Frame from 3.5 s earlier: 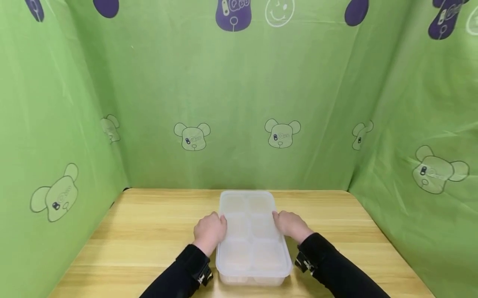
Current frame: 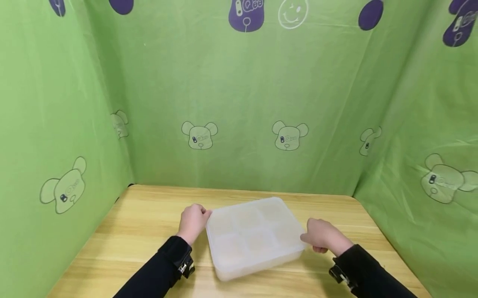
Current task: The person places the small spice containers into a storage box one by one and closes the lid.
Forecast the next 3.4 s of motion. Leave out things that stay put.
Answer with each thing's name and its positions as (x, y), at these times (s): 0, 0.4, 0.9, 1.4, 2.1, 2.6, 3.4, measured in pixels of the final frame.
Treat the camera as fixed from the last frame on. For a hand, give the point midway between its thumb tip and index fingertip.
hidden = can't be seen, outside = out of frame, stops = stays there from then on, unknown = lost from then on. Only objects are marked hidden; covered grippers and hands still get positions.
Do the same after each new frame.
left hand: (222, 213) (225, 206) (226, 203) (222, 208) (219, 230) (219, 229) unknown
right hand: (319, 239) (319, 250) (318, 255) (318, 250) (312, 242) (312, 242) unknown

